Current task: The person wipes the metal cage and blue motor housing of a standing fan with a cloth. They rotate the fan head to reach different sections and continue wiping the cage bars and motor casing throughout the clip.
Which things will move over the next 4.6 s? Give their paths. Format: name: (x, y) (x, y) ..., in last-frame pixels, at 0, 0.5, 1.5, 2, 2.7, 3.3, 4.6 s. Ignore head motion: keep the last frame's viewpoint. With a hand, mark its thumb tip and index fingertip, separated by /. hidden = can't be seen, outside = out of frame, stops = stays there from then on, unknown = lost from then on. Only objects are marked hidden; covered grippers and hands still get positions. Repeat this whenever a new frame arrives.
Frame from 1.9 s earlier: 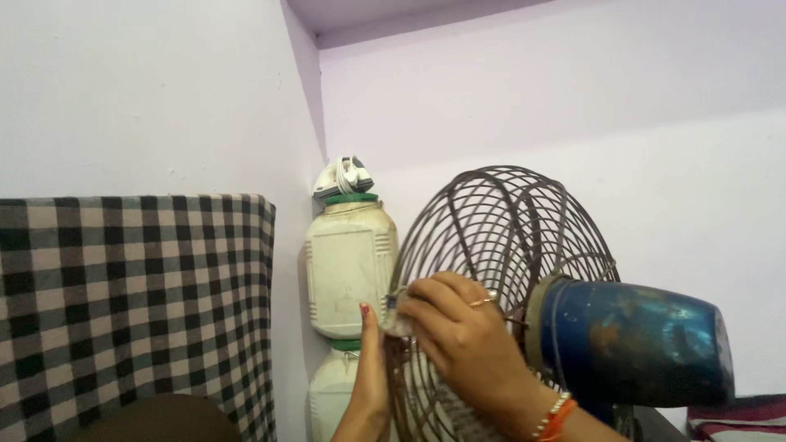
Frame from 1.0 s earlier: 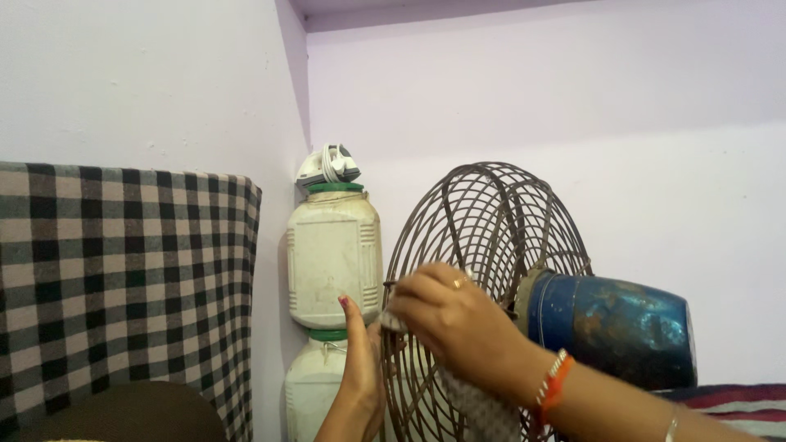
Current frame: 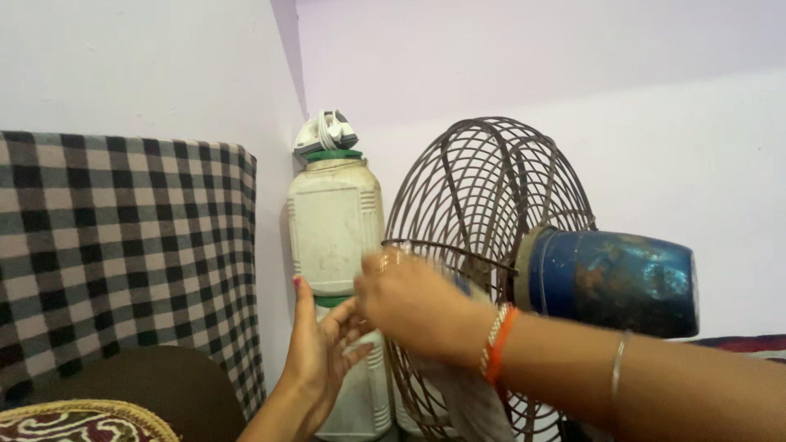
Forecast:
checked cleaning cloth: (457, 374) (470, 340) (478, 363) (464, 396) outside outside outside
standing fan with wire cage and blue motor: (518, 270) (518, 270) (521, 275) (523, 271) (527, 275) (527, 278) (536, 276)
left hand: (301, 275)/(370, 300) (291, 280)/(360, 296) (366, 300)/(404, 308) (452, 357)/(384, 321) (451, 372)/(402, 355) (451, 375)/(407, 360) (444, 373)/(409, 365)
right hand: (379, 308)/(384, 301) (391, 384)/(399, 373) (408, 418)/(400, 406) (478, 410)/(477, 388) outside outside outside

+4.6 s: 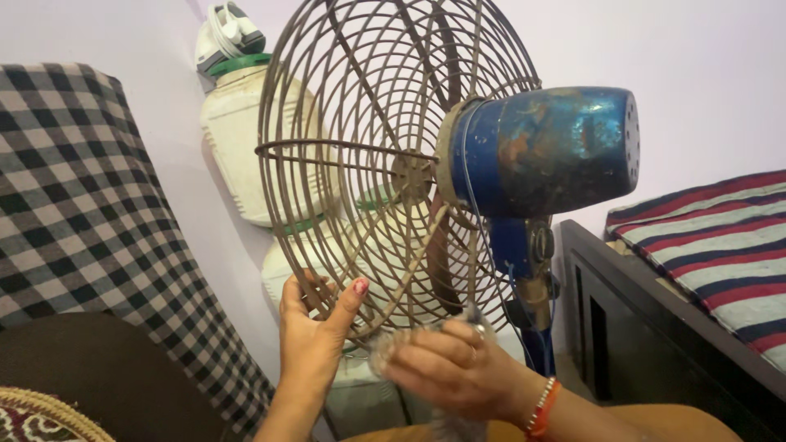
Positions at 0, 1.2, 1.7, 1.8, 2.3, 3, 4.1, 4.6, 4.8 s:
checked cleaning cloth: (436, 362) (476, 321) (429, 353) (417, 367) (400, 379) (396, 368) (430, 332) (449, 343) (430, 340)
right hand: (413, 379)/(389, 365) (446, 374)/(429, 369) (418, 285)/(417, 267) (405, 301)/(409, 282) (403, 309)/(411, 294) (420, 316)/(428, 309) (437, 317)/(435, 303) (448, 324)/(446, 309) (430, 319)/(430, 300)

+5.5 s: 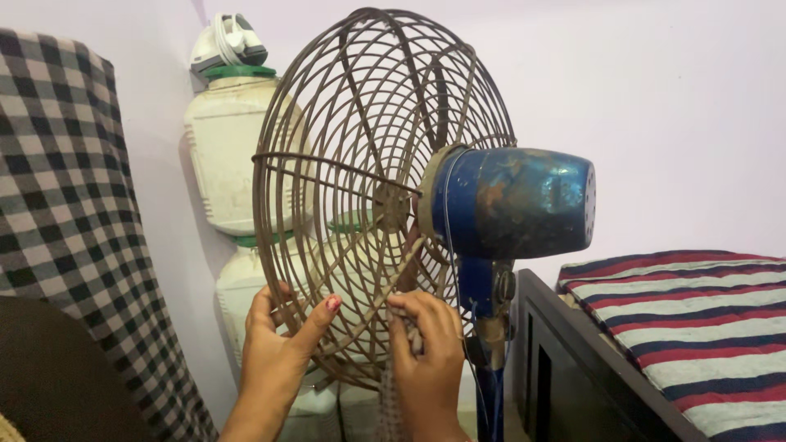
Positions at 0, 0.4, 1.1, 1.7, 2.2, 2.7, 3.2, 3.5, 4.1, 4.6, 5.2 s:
checked cleaning cloth: (395, 368) (387, 375) (390, 392) (420, 386) (414, 302) (420, 292) (431, 277) (432, 272) (497, 205) (484, 211) (481, 213)
standing fan with wire cage and blue motor: (424, 196) (422, 200) (420, 198) (424, 193) (421, 197) (444, 182) (438, 180) (434, 181) (438, 183) (425, 183) (427, 182)
left hand: (332, 304)/(293, 292) (332, 305)/(293, 291) (332, 303)/(295, 289) (327, 305)/(292, 293) (308, 308)/(240, 280) (399, 262)/(397, 198) (388, 274)/(393, 222) (383, 276)/(390, 225) (442, 184)/(437, 131) (415, 162)/(408, 108) (418, 165)/(412, 107)
right hand: (392, 322)/(396, 306) (394, 314)/(400, 298) (406, 310)/(404, 291) (416, 324)/(416, 305) (403, 300)/(413, 285) (425, 301)/(421, 262) (433, 282)/(432, 250) (441, 293)/(433, 261) (498, 157)/(490, 141) (472, 142)/(468, 141) (453, 149)/(454, 139)

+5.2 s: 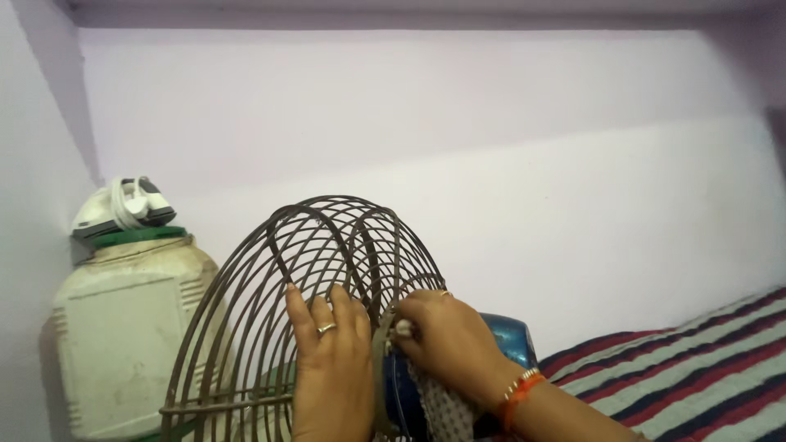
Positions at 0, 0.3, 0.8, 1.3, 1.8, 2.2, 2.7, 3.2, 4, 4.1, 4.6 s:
checked cleaning cloth: (440, 399) (419, 398) (447, 359) (472, 354) (492, 368) (505, 390) (528, 391) (530, 372) (522, 407) (515, 428) (545, 362)
standing fan with wire cage and blue motor: (378, 374) (381, 375) (378, 367) (377, 372) (390, 368) (387, 354) (387, 354) (384, 354) (381, 359) (380, 366) (380, 372)
left hand: (367, 356)/(352, 294) (355, 346)/(353, 291) (358, 349)/(352, 289) (357, 348)/(348, 294) (469, 356)/(463, 294) (480, 311)/(466, 296) (481, 310)/(451, 288) (470, 298)/(438, 284) (487, 305)/(449, 286) (487, 311)/(451, 291) (402, 377)/(383, 312)
right hand: (399, 330)/(397, 317) (402, 314)/(404, 311) (423, 297)/(433, 290) (454, 293)/(457, 318) (451, 290)/(453, 300) (508, 297)/(490, 303) (486, 302)/(478, 307) (454, 302)/(454, 312) (523, 321)/(502, 340) (535, 321)/(518, 323) (452, 375)/(434, 330)

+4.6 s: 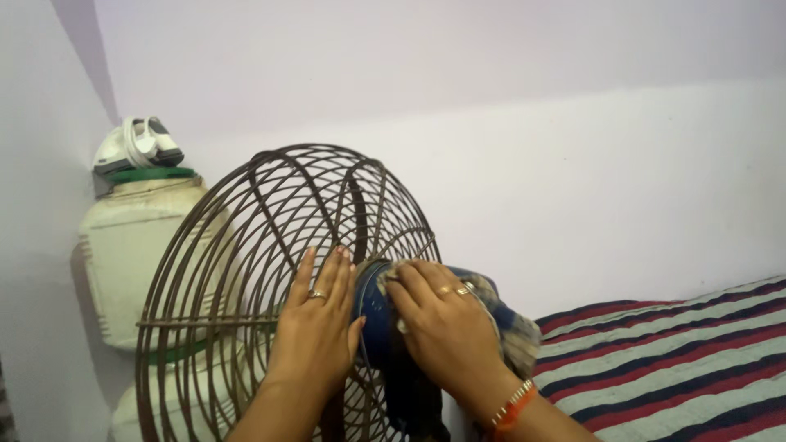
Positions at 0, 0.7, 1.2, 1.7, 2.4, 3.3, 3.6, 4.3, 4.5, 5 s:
checked cleaning cloth: (494, 317) (467, 314) (461, 330) (463, 408) (484, 349) (498, 416) (472, 437) (443, 400) (437, 394) (436, 424)
standing fan with wire cage and blue motor: (344, 313) (339, 315) (336, 316) (335, 315) (349, 304) (361, 309) (360, 314) (359, 314) (342, 313) (341, 312)
left hand: (364, 320)/(353, 260) (353, 338)/(352, 279) (352, 338)/(345, 281) (351, 351)/(346, 280) (402, 285)/(385, 237) (450, 280)/(428, 241) (450, 289)/(424, 242) (423, 392)/(389, 326) (389, 419)/(373, 340) (382, 426)/(373, 349)
right hand: (406, 321)/(393, 279) (382, 336)/(361, 300) (409, 390)/(374, 359) (416, 430)/(385, 405) (464, 260)/(450, 260) (470, 314)/(444, 312) (464, 357)/(443, 345) (446, 434)/(440, 406) (438, 435)/(429, 405) outside

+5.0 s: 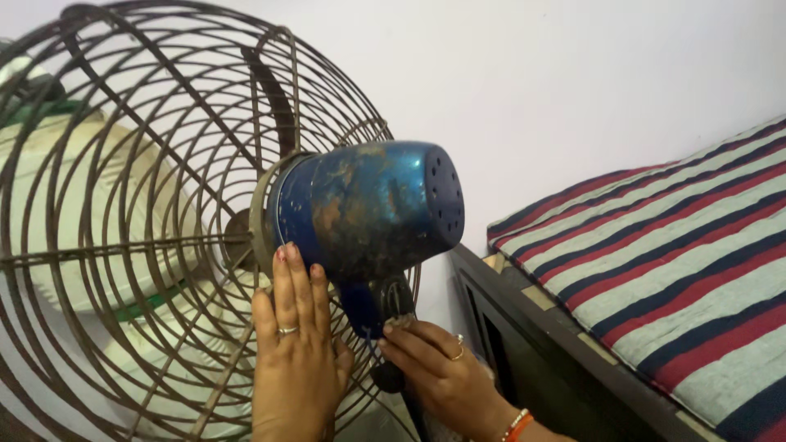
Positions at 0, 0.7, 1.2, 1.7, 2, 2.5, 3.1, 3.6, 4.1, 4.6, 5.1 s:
checked cleaning cloth: (403, 324) (406, 346) (433, 376) (451, 387) (424, 346) (436, 372) (445, 380) (441, 383) outside (461, 416) (439, 429)
standing fan with wire cage and blue motor: (262, 223) (263, 225) (261, 222) (260, 221) (261, 222) (260, 224) (261, 230) (259, 226) (264, 244) (260, 250) (264, 239)
left hand: (339, 338)/(312, 259) (345, 338)/(314, 259) (344, 337)/(312, 260) (349, 337)/(312, 257) (348, 338)/(311, 262) (350, 339)/(310, 261) (347, 334)/(311, 259) (347, 354)/(323, 271) outside/(331, 405) outside/(314, 422) outside/(310, 430)
right hand: (408, 370)/(387, 346) (418, 380)/(401, 361) (430, 374)/(421, 344) (456, 344)/(449, 316) (423, 389)/(428, 328) (427, 407)/(436, 356) (431, 407)/(434, 372) (445, 391)/(452, 356) outside outside/(410, 434) outside

